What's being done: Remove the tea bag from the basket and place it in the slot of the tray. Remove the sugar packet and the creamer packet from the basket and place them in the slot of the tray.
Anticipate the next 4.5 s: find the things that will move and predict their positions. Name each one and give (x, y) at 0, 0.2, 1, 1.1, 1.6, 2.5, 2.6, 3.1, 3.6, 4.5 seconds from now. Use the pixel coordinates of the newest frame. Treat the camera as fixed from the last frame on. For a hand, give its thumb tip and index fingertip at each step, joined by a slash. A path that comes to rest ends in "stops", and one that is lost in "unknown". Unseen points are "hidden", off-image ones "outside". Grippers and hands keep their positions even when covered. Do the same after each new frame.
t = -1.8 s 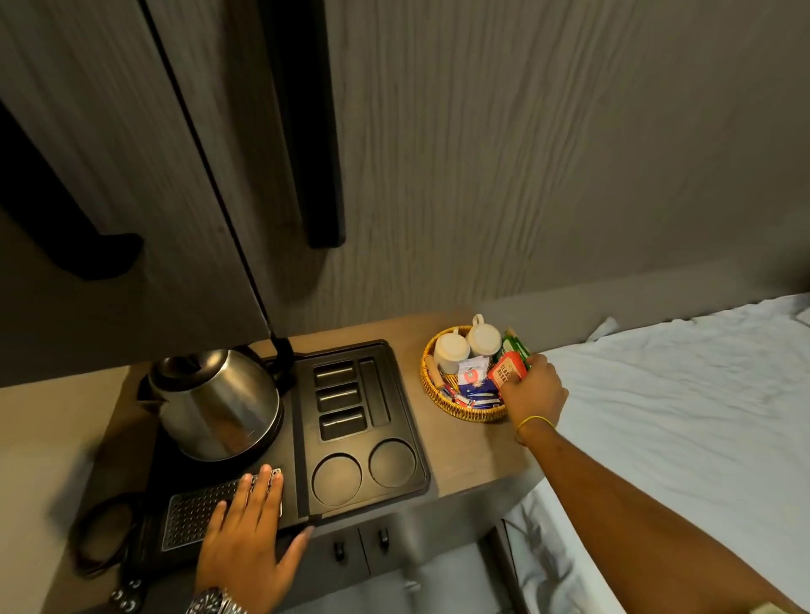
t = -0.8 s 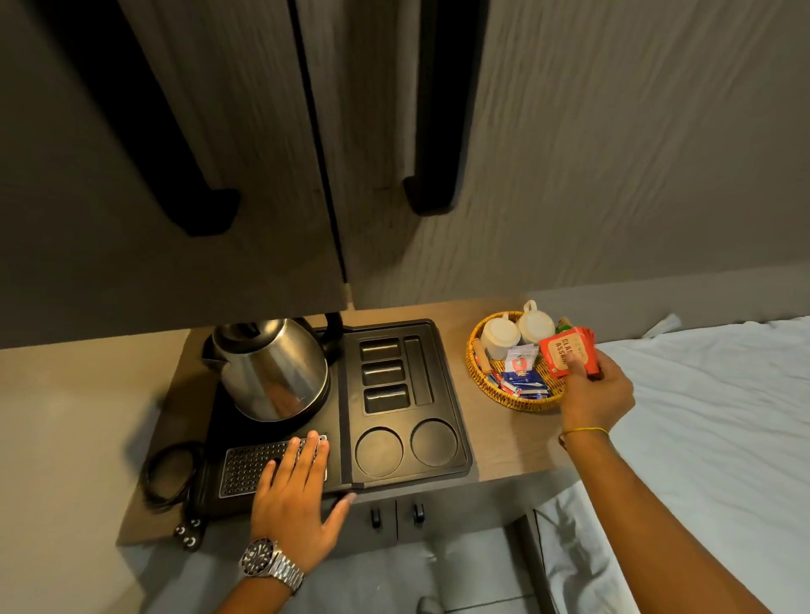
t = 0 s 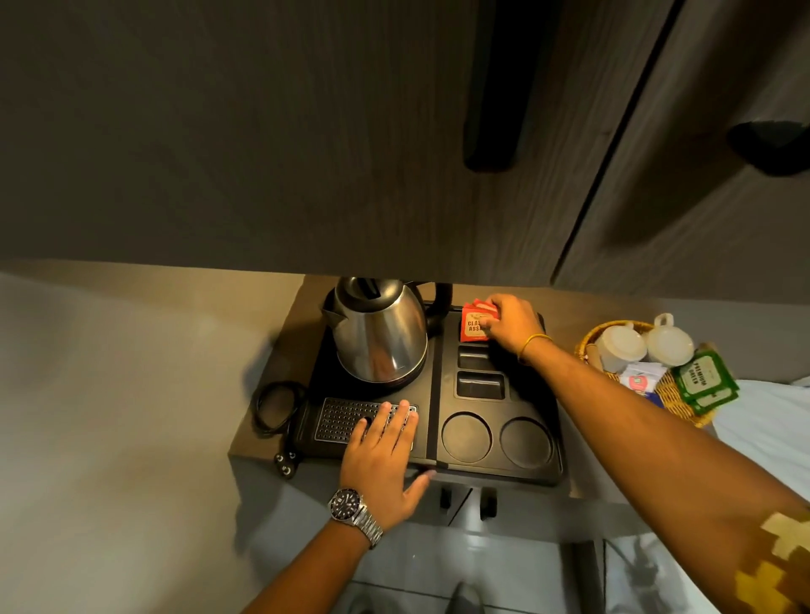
green tea bags: (704, 380) (704, 380) (704, 380) (704, 378) (709, 368) (499, 341) (484, 344) (473, 347) (483, 345) (483, 345)
right hand: (483, 324)/(485, 313) (483, 327)/(483, 312) (642, 332)/(654, 320) (695, 347)/(712, 348) (704, 380)/(711, 378) (507, 343)/(504, 329) (494, 343)/(492, 326) (483, 351)/(480, 332) (539, 336)/(551, 309) (647, 378)/(654, 368)

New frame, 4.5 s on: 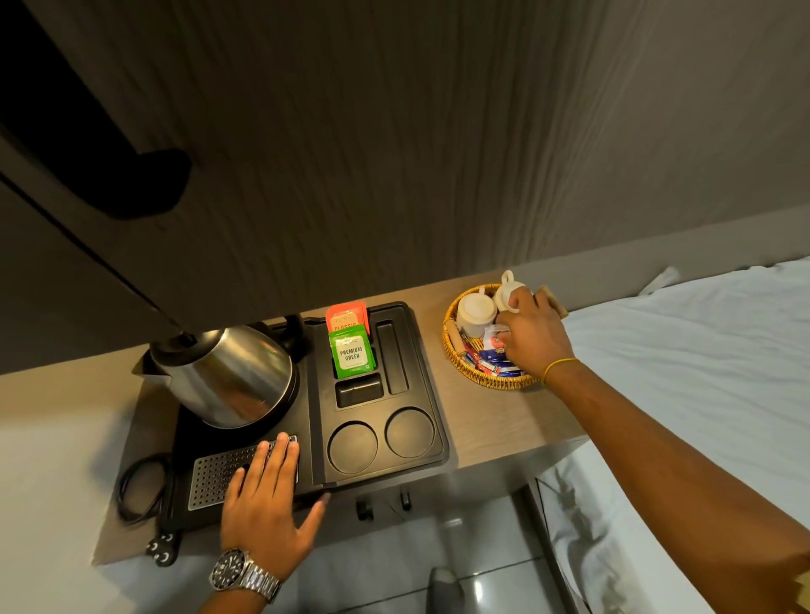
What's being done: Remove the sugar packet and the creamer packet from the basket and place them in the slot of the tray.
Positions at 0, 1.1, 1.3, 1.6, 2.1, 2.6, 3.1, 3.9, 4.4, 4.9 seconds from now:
white sugar packets: (495, 338) (351, 393) (356, 391) stops
blue creamer packets: (497, 360) (497, 360) (497, 360) (497, 360) (491, 354) (504, 359) (508, 351) (463, 348) (393, 381) (398, 378)
right hand: (500, 335)/(504, 325) (358, 399)/(358, 383) (362, 390)/(365, 376) (447, 341)/(440, 338) (496, 362)/(487, 345) (504, 372)/(498, 367) (507, 363)/(497, 351) (472, 351)/(459, 344) (406, 379)/(377, 375) (417, 375)/(389, 368)

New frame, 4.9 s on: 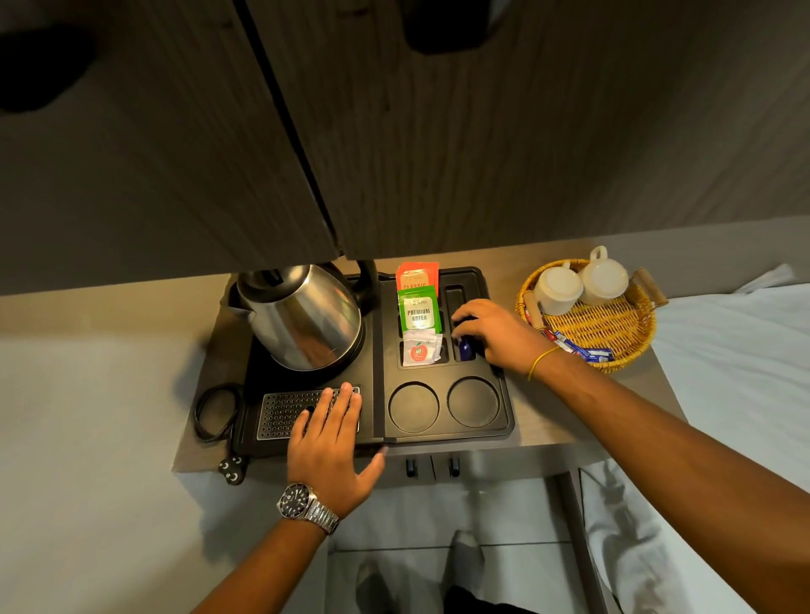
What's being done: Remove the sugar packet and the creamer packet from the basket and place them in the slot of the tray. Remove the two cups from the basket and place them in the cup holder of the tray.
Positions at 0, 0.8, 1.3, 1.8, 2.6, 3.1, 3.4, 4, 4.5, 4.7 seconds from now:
red stick sachets: (556, 338) (549, 330) (550, 320) (552, 323) (469, 285) (458, 305) stops
right hand: (487, 346)/(457, 334) (545, 337)/(552, 328) (547, 331)/(544, 333) (548, 331)/(543, 335) (472, 292)/(468, 304) (474, 291)/(469, 311) (466, 299)/(469, 308) (501, 287)/(504, 269) (543, 310)/(547, 281) (548, 307)/(550, 274)

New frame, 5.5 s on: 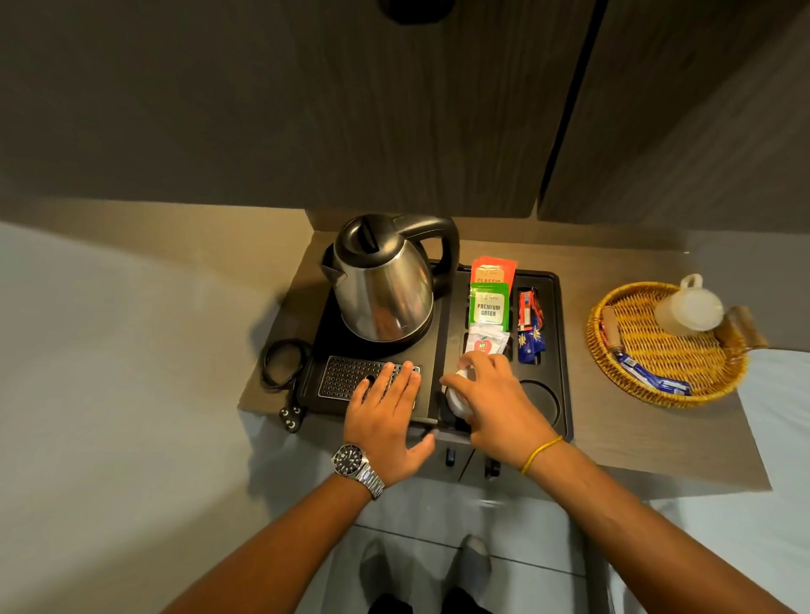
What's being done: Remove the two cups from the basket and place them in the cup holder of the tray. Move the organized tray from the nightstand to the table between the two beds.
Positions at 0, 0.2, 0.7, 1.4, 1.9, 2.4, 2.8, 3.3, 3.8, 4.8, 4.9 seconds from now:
red tea bags: (492, 272) (492, 272) (492, 272) (492, 272) (492, 272) (492, 272) (492, 272) (503, 305) (513, 328) (617, 352) (732, 435)
green tea bags: (489, 306) (489, 306) (489, 306) (489, 306) (489, 306) (489, 306) (489, 306) (492, 340) (502, 364) (602, 416) (703, 507)
white sugar packets: (486, 342) (486, 342) (486, 342) (486, 342) (486, 342) (486, 342) (486, 342) (479, 378) (487, 404) (589, 500) (681, 604)
blue creamer packets: (530, 343) (530, 343) (530, 343) (530, 343) (530, 343) (530, 343) (530, 343) (528, 388) (536, 420) (688, 534) outside
red stick sachets: (529, 309) (529, 309) (529, 309) (529, 309) (529, 309) (529, 309) (529, 309) (535, 352) (546, 380) (690, 447) outside
white cup: (459, 398) (459, 395) (471, 393) (471, 393) (471, 393) (471, 393) (471, 393) (448, 428) (455, 460) outside outside
white cup: (690, 310) (690, 310) (690, 310) (641, 315) (532, 400) (535, 400) (535, 400) (515, 453) (523, 489) outside outside
black serving tray: (439, 348) (439, 348) (439, 348) (439, 348) (439, 348) (439, 348) (440, 347) (428, 377) (433, 401) (492, 505) (568, 588)
steel electric kettle: (382, 281) (382, 281) (382, 281) (382, 281) (382, 281) (382, 281) (382, 281) (377, 300) (384, 314) (377, 398) (483, 477)
coiled black power cord: (285, 366) (285, 366) (285, 366) (285, 366) (285, 366) (285, 366) (292, 350) (283, 361) (289, 376) (242, 467) (299, 496)
left hand: (434, 437)/(415, 377) (433, 438)/(414, 378) (431, 436)/(414, 376) (433, 434)/(415, 376) (433, 432)/(414, 375) (363, 373)/(338, 351) (316, 343)/(274, 357) (312, 358)/(290, 360) (309, 386)/(299, 392) (283, 510)/(283, 492) (333, 542)/(331, 525)
right hand: (465, 431)/(443, 378) (466, 429)/(442, 378) (614, 312)/(619, 279) (623, 347)/(637, 291) (523, 424)/(525, 373) (531, 400)/(571, 371) (521, 391)/(576, 384) (532, 417)/(517, 446) (554, 456)/(522, 486) outside outside

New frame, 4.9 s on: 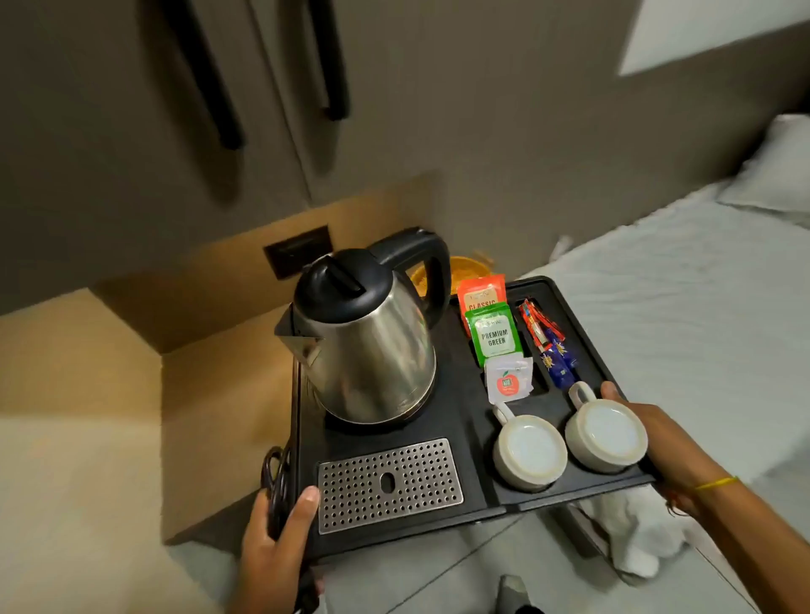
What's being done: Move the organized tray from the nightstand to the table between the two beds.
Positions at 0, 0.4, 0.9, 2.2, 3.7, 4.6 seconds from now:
red tea bags: (482, 292) outside outside outside outside outside
green tea bags: (494, 333) outside outside outside outside outside
white sugar packets: (509, 379) outside outside outside outside outside
blue creamer packets: (558, 363) outside outside outside outside outside
red stick sachets: (539, 325) outside hidden outside outside outside
white cup: (530, 452) outside outside outside outside outside
white cup: (606, 434) outside hidden outside outside outside
black serving tray: (462, 411) outside outside outside outside outside
steel electric kettle: (364, 339) outside outside outside outside outside
coiled black power cord: (275, 479) (681, 425) outside outside outside outside
left hand: (316, 487)/(310, 486) (722, 456)/(687, 433) outside outside outside outside
right hand: (606, 384)/(587, 430) outside unknown

